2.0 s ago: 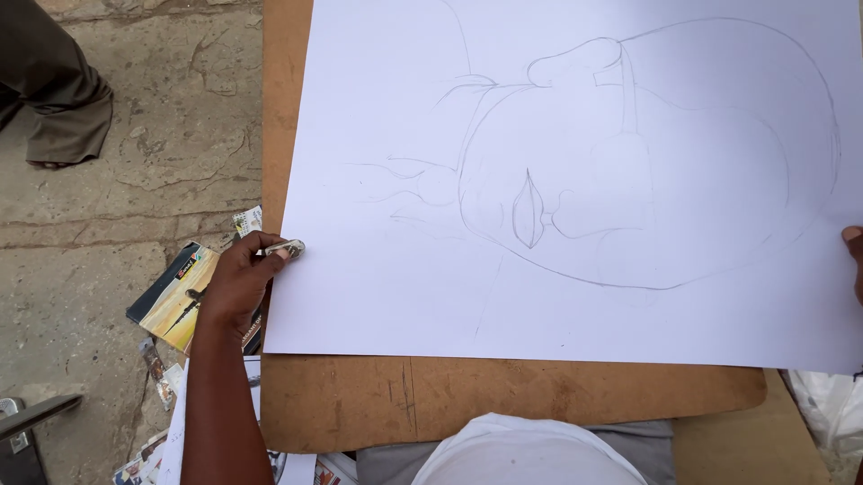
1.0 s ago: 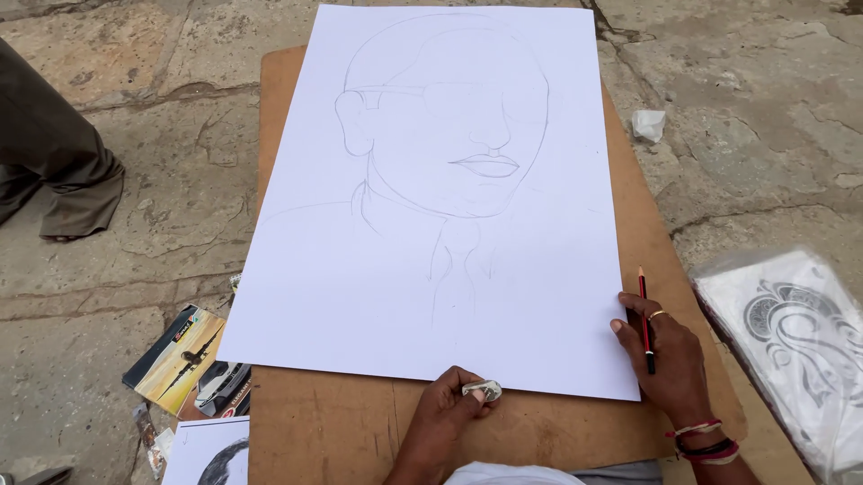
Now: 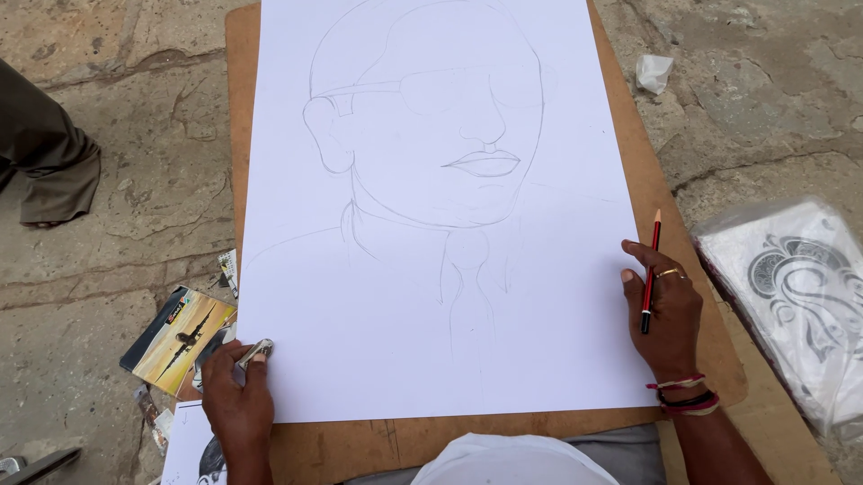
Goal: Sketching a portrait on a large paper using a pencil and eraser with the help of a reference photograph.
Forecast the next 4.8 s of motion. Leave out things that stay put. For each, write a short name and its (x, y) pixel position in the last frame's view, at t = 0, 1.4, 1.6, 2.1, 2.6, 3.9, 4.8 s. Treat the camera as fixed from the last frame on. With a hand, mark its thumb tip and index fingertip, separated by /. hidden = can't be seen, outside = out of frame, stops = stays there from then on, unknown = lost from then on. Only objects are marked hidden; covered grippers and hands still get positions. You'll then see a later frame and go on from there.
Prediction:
red and black pencil: (651, 271) (594, 144) (595, 143) (593, 148) (591, 164) (582, 198) (578, 220)
small worn eraser: (256, 353) (339, 331) stops
left hand: (259, 358)/(251, 352) (344, 333)/(341, 327) stops
right hand: (618, 271)/(627, 249) (579, 139)/(573, 137) (578, 137)/(572, 135) (576, 143)/(570, 143) (574, 160)/(567, 160) (565, 194)/(558, 192) (561, 216)/(553, 214)

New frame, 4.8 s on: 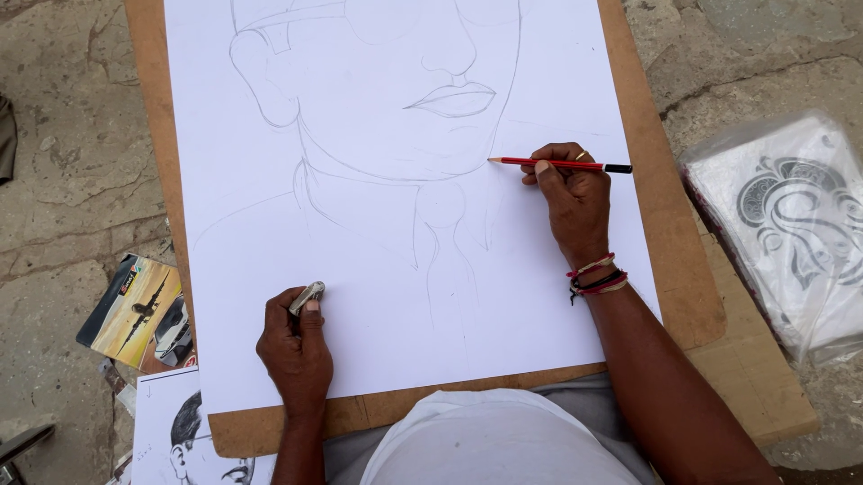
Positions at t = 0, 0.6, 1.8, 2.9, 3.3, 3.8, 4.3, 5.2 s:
red and black pencil: (560, 164) (549, 173) (494, 167) (489, 171) (476, 172) (494, 178) (521, 180) (536, 234)
small worn eraser: (307, 296) (308, 297) (312, 300) (314, 299) (315, 303) (315, 302) (314, 300) (430, 168)
left hand: (311, 300)/(309, 294) (311, 299)/(310, 293) (314, 302)/(313, 295) (316, 303)/(316, 296) (318, 305)/(317, 299) (317, 306)/(317, 299) (316, 304)/(315, 297) (421, 172)/(427, 167)
right hand: (541, 161)/(532, 159) (530, 171)/(520, 168) (477, 165)/(469, 164) (476, 170)/(469, 167) (462, 171)/(456, 169) (479, 177)/(471, 175) (505, 179)/(498, 176) (520, 253)/(517, 226)

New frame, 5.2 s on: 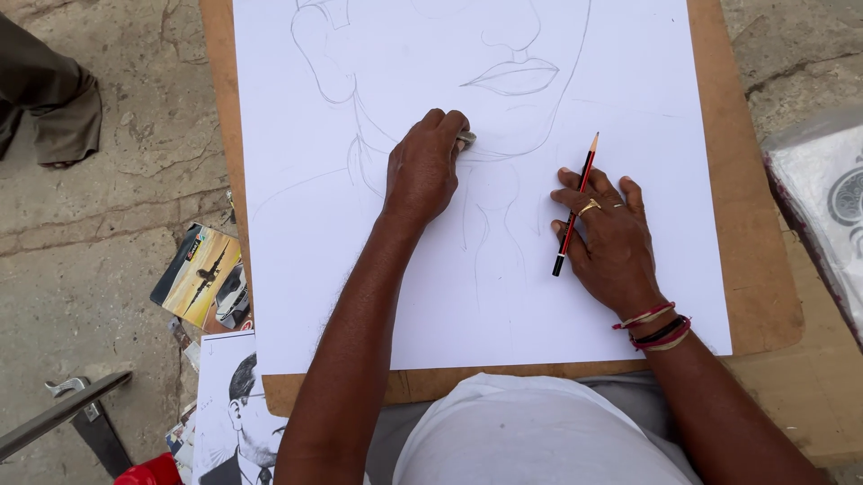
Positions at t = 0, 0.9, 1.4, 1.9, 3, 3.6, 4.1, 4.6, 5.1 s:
red and black pencil: (576, 205) (574, 208) (576, 209) (580, 213) (512, 145) (550, 157) (579, 160) (599, 157) (611, 152)
small worn eraser: (465, 137) (475, 147) (486, 148) (491, 131) (370, 223) stops
left hand: (456, 142)/(462, 136) (461, 150)/(471, 146) (474, 152)/(484, 149) (481, 141)/(486, 133) (370, 227)/(370, 218) stops
right hand: (558, 226)/(555, 197) (557, 229)/(557, 206) (558, 229)/(557, 206) (561, 226)/(562, 204) (495, 143)/(488, 139) (531, 155)/(523, 151) (559, 156)/(551, 152) (579, 153)/(572, 148) (591, 147)/(584, 143)

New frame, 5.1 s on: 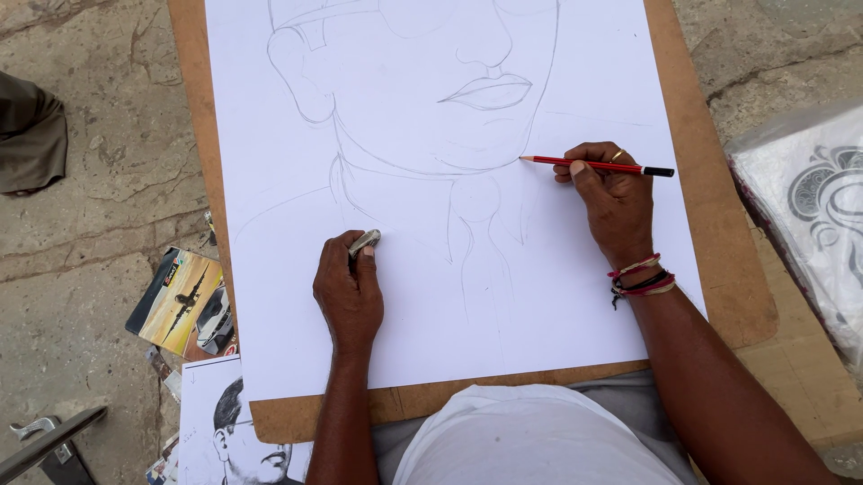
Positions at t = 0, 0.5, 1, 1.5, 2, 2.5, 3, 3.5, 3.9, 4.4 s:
red and black pencil: (596, 166) (601, 158) (604, 147) (607, 134) (611, 112) (659, 213) (721, 250) (710, 267) (705, 266) (707, 259)
small worn eraser: (364, 241) (364, 243) (364, 242) (365, 244) (364, 244) (354, 260) (261, 330) (273, 338) (271, 341) (270, 312)
left hand: (364, 245)/(364, 239) (364, 246)/(365, 240) (364, 247)/(364, 241) (364, 248)/(366, 241) (362, 247)/(363, 240) (352, 265)/(353, 258) (265, 334)/(257, 326) (276, 344)/(268, 337) (272, 347)/(264, 340) (271, 317)/(273, 311)
right hand: (577, 161)/(569, 157) (581, 153)/(573, 149) (584, 142)/(576, 140) (587, 127)/(578, 126) (591, 109)/(582, 107) (638, 208)/(632, 189) (692, 246)/(698, 225) (679, 269)/(690, 244) (671, 267)/(687, 245) (675, 259)/(688, 238)

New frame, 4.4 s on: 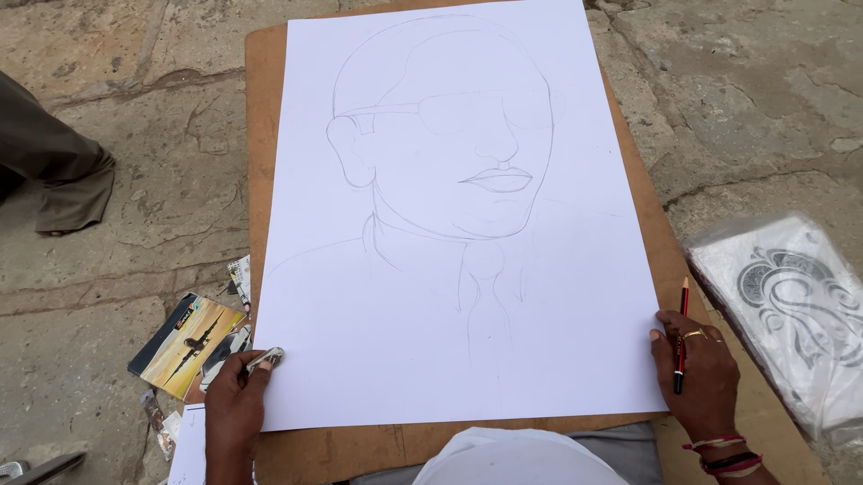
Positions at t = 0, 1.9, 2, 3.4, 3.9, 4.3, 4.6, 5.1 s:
large white paper with portrait sketch: (456, 197) (434, 232) (458, 238) (459, 211) (541, 196) (480, 225) (487, 230) (482, 234)
red and black pencil: (681, 335) hidden hidden (570, 343) (563, 295) (559, 258) (555, 230) (465, 219)
small worn eraser: (267, 357) (309, 273) (298, 278) (272, 319) (282, 178) (290, 269) (332, 297) (336, 297)
left hand: (268, 362)/(269, 356) (313, 285)/(293, 276) (304, 287)/(287, 280) (276, 318)/(278, 318) (281, 184)/(276, 177) (295, 272)/(288, 267) (332, 301)/(329, 295) (335, 302)/(333, 295)

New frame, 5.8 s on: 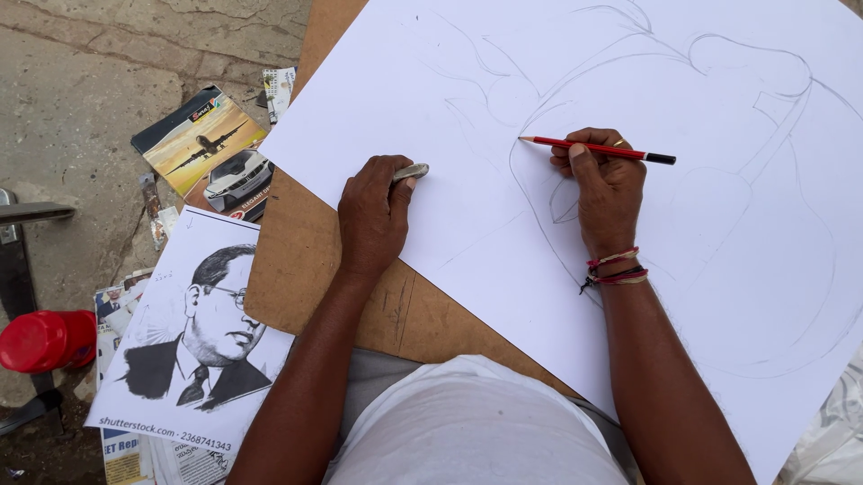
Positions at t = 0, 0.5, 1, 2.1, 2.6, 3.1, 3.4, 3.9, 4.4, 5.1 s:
red and black pencil: (597, 148) (598, 148) (606, 137) (599, 150) (600, 162) (608, 173) (613, 179) (604, 163) (601, 156) (600, 176)
small worn eraser: (411, 171) (412, 171) (411, 172) (412, 171) (414, 172) (414, 173) (417, 172) (415, 174) (416, 174) (485, 158)
left hand: (410, 177)/(409, 170) (410, 177)/(410, 170) (410, 177)/(410, 171) (411, 177)/(411, 170) (412, 178)/(412, 171) (414, 180)/(413, 169) (414, 180)/(413, 169) (415, 180)/(415, 171) (414, 180)/(415, 172) (480, 162)/(483, 138)
right hand: (576, 144)/(569, 139) (578, 144)/(570, 140) (584, 136)/(574, 134) (578, 148)/(569, 146) (580, 161)/(569, 158) (588, 173)/(576, 171) (593, 181)/(582, 178) (584, 164)/(574, 161) (580, 154)/(571, 151) (586, 176)/(593, 147)

